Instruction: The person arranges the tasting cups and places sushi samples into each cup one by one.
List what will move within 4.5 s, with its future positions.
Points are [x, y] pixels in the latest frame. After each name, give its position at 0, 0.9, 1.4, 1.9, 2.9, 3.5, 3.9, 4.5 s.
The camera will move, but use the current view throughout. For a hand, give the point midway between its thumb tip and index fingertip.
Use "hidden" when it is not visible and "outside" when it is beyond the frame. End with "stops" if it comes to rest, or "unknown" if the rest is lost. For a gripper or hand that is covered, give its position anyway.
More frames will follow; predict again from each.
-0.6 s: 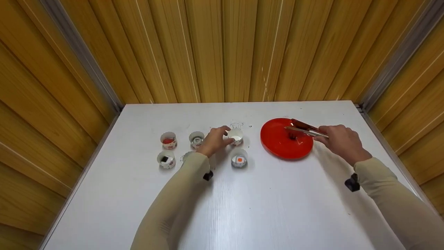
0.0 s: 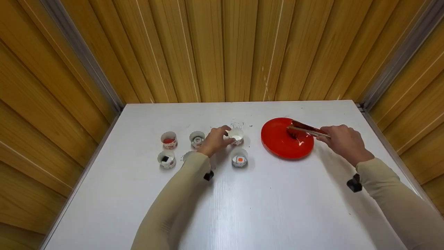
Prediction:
metal serving tongs: [310, 130] [310, 131] [309, 130] [298, 126] [260, 125] [255, 127] stops
seaweed-wrapped sushi with orange topping: [292, 133] [291, 132] [290, 130] [280, 128] [242, 128] [236, 130] stops
right hand: [322, 139] [322, 139] [321, 137] [311, 133] [272, 130] [266, 133] stops

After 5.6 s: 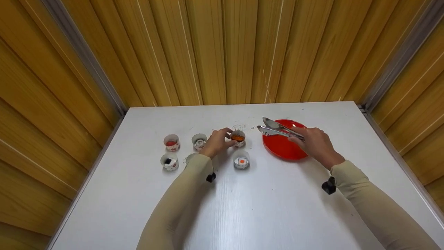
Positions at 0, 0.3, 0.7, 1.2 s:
metal serving tongs: [283, 130] [297, 133] [311, 141] [315, 145]
right hand: [294, 137] [310, 140] [323, 150] [327, 155]

